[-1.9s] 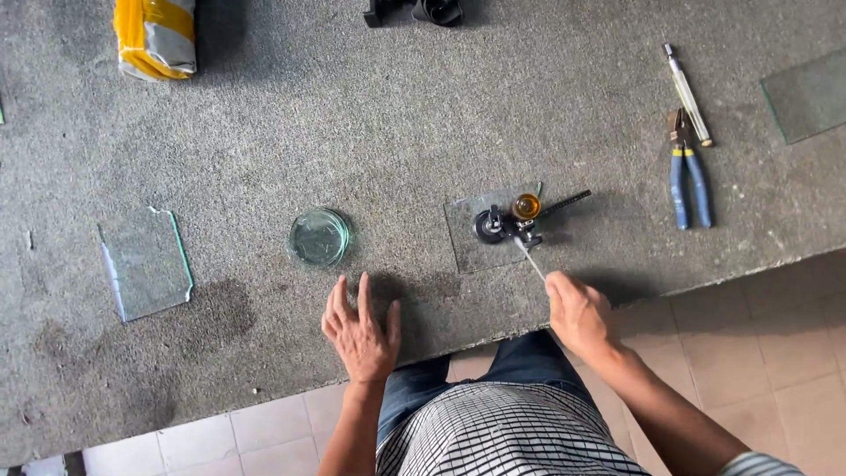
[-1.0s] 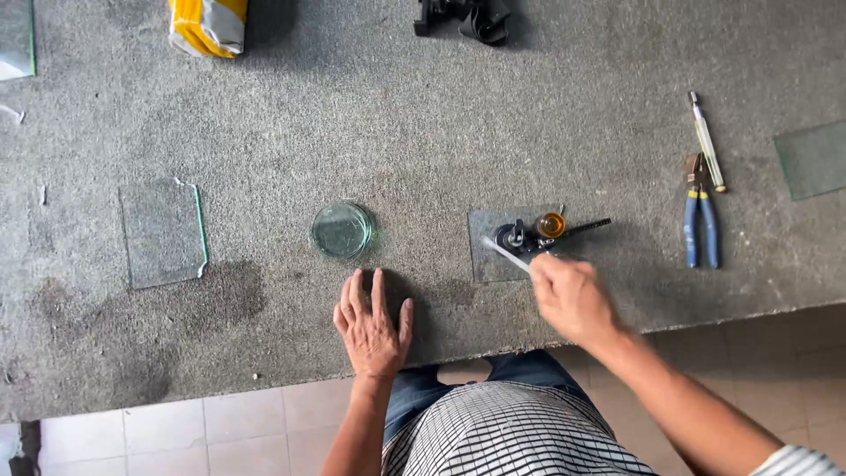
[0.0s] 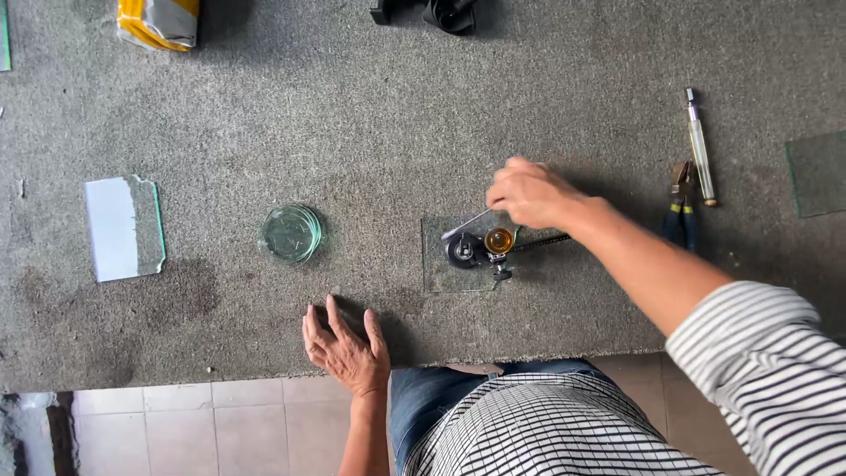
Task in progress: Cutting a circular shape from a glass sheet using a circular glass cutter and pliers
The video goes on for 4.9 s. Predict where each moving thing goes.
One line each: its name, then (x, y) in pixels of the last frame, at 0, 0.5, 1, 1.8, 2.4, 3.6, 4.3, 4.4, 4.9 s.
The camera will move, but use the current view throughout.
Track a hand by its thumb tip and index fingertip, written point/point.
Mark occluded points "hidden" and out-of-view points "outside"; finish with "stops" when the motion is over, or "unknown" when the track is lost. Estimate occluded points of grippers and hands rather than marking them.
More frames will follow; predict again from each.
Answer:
thin oil swab: (465, 223) (564, 203) (664, 231) (650, 221) stops
black circular glass cutter with amber knob: (492, 249) (492, 249) (492, 249) (491, 258) (454, 279) (443, 257) (464, 225) (472, 222) (494, 258)
left hand: (369, 313)/(329, 299) (367, 315)/(327, 301) (374, 307)/(334, 288) (433, 240)/(369, 173) (474, 349)/(471, 333) (534, 345)/(505, 287) (456, 333)/(450, 309) (454, 331)/(447, 312) (436, 331)/(443, 303)
right hand: (506, 201)/(503, 218) (600, 215)/(596, 221) (632, 253)/(636, 258) (522, 280)/(529, 290) (485, 285)/(486, 277) (410, 262)/(396, 207) (455, 207)/(477, 142) (472, 209)/(499, 153) (509, 258)/(553, 244)

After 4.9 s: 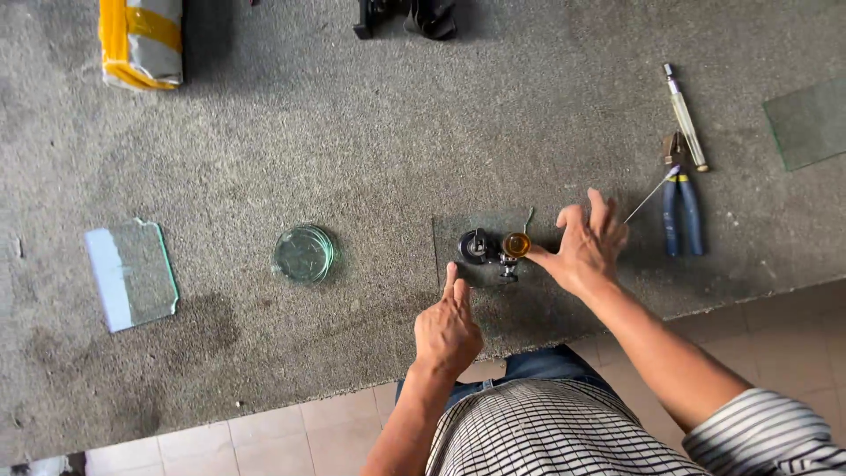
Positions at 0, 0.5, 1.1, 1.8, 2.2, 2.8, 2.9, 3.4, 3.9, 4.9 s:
black circular glass cutter with amber knob: (506, 250) (492, 251) (527, 248) (396, 162) (371, 185) stops
pen-style glass cutter: (685, 118) (685, 118) (685, 118) (656, 78) (587, 193) (515, 277) (513, 277) (529, 261) (598, 287) (559, 306)
left hand: (462, 329)/(464, 300) (482, 278)/(461, 235) (482, 262)/(477, 239) (406, 187)/(396, 189) (375, 202)/(332, 209) (408, 300)/(388, 288) (408, 298)/(389, 287) (409, 300)/(395, 290) (457, 259)/(435, 255) (445, 286)/(438, 276)
right hand: (521, 247)/(562, 227) (485, 239)/(483, 219) (470, 251)/(487, 250) (653, 101)/(660, 96) (605, 204)/(571, 195) (532, 298)/(529, 290) (528, 299)/(525, 290) (540, 292)/(546, 285) (571, 298)/(570, 296) (534, 287)/(536, 289)

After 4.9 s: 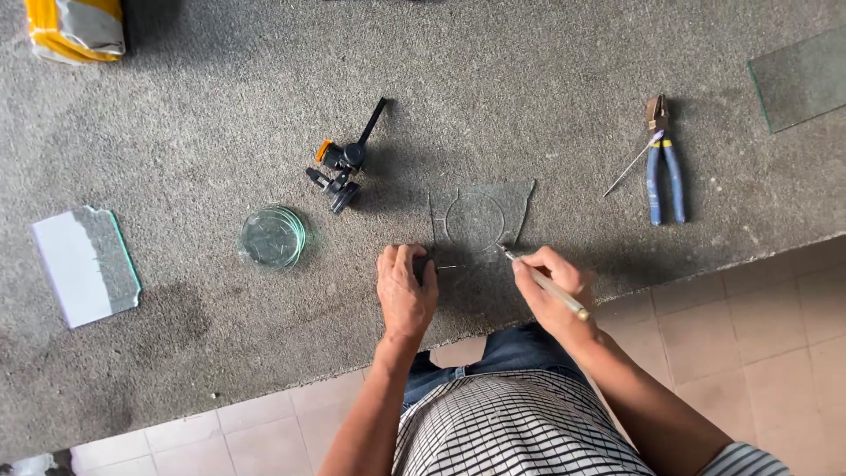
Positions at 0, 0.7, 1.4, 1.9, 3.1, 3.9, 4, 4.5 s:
pen-style glass cutter: (545, 282) (526, 304) (621, 296) (637, 253) (584, 233) (514, 292) (507, 295) (518, 262)
small clear glass piece: (477, 223) (477, 223) (521, 202) (529, 188) (469, 213) (415, 241) (409, 243) (411, 249)
left hand: (428, 266)/(420, 256) (444, 245)/(428, 234) (512, 228)/(501, 221) (491, 214)/(483, 215) (433, 224)/(430, 228) (411, 269)/(398, 280) (389, 274)/(371, 281) (406, 243)/(372, 234)
right hand: (519, 263)/(521, 265) (507, 278)/(515, 293) (621, 287)/(625, 263) (648, 238)/(623, 240) (608, 221)/(583, 228) (511, 288)/(509, 264) (502, 297)/(504, 257) (492, 269)/(486, 268)

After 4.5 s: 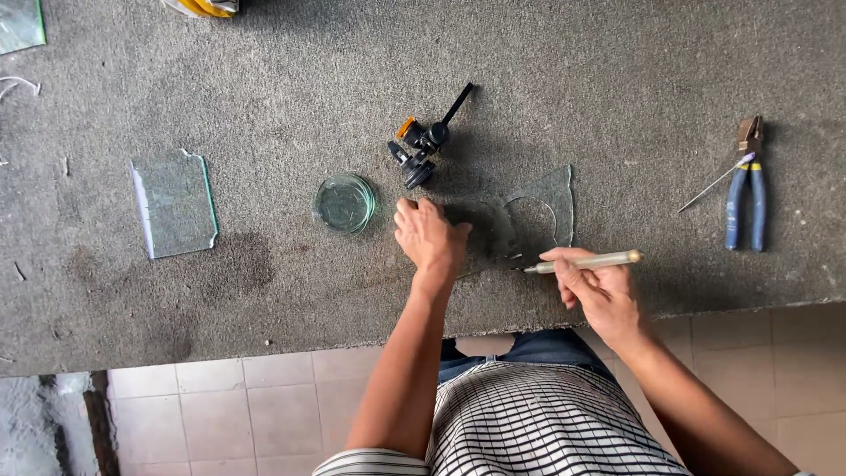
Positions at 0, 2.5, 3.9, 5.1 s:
pen-style glass cutter: (584, 263) hidden (699, 400) (588, 246)
small clear glass piece: (476, 235) hidden (518, 272) (344, 184)
curved glass offcut: (551, 197) (551, 197) (551, 197) (559, 181)
glass sheet with chipped corners: (173, 204) (173, 204) (173, 204) (178, 184)
left hand: (464, 231)/(433, 217) (277, 297)/(284, 278) (521, 261)/(519, 268) (189, 197)/(137, 224)
right hand: (556, 266)/(548, 265) (336, 320)/(350, 328) (695, 369)/(662, 362) (568, 216)/(578, 218)

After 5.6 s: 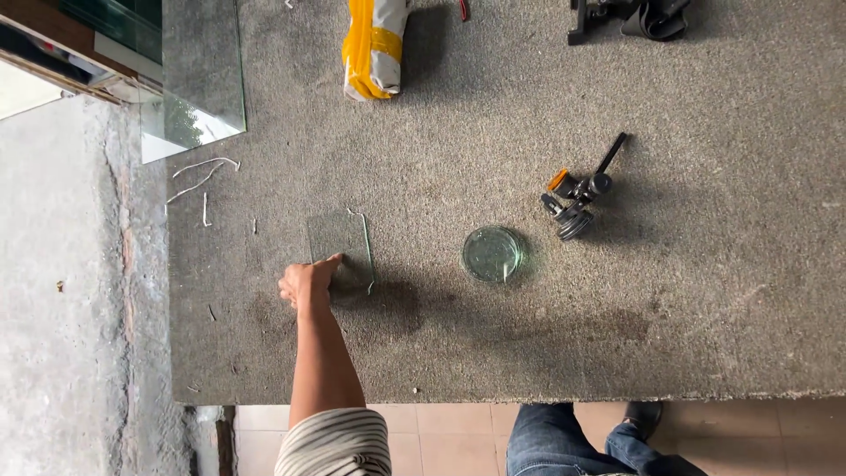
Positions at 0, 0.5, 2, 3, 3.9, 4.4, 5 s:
black circular glass cutter with amber knob: (583, 193) (583, 193) (597, 203) (760, 282) (752, 265) (754, 259) (763, 259)
glass sheet with chipped corners: (340, 253) (397, 338) (738, 265) stops
left hand: (341, 258)/(303, 275) (405, 298)/(401, 306) (649, 396)/(641, 391) (721, 303)/(701, 253) (715, 293)/(693, 247) (721, 289)/(704, 243) (723, 288)/(705, 246)

